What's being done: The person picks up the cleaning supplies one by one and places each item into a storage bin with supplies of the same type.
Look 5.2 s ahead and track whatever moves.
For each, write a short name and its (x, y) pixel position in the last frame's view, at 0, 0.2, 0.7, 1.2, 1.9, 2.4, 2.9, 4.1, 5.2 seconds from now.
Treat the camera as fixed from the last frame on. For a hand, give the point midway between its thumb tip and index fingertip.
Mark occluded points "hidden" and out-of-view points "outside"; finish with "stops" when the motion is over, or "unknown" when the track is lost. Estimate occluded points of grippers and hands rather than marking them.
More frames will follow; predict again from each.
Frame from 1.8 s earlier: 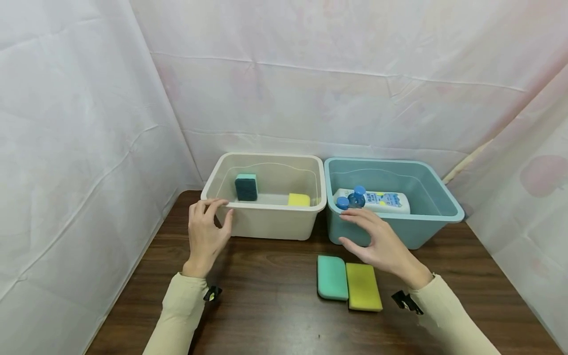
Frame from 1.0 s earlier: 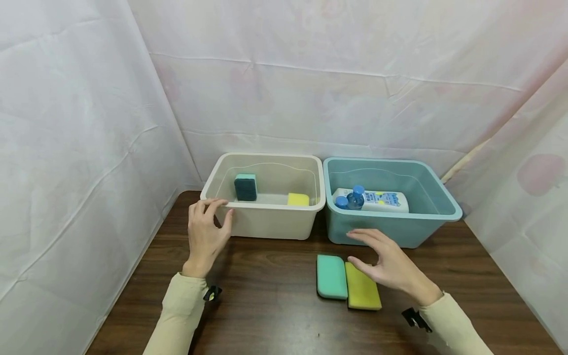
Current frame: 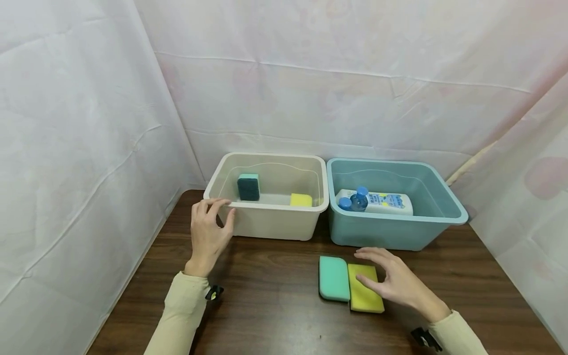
yellow sponge: (365, 288) (365, 288) (365, 288) (365, 288) (365, 288) (365, 289) (365, 287) (370, 281) (372, 275)
right hand: (356, 268) (358, 271) (359, 277) (359, 284) (358, 291) (358, 293) (358, 292) (365, 286) (366, 278)

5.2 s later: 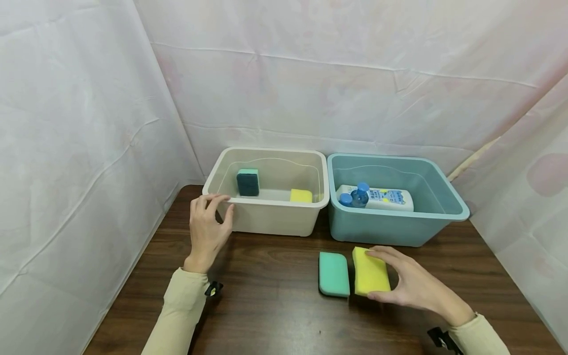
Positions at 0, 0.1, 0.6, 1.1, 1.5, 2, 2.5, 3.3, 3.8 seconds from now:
yellow sponge: (372, 272) (372, 271) (375, 267) (379, 262) (381, 257) (383, 254) (384, 250) (385, 244) (381, 239)
right hand: (366, 274) (367, 274) (371, 270) (375, 265) (378, 261) (379, 259) (381, 254) (381, 247) (379, 241)

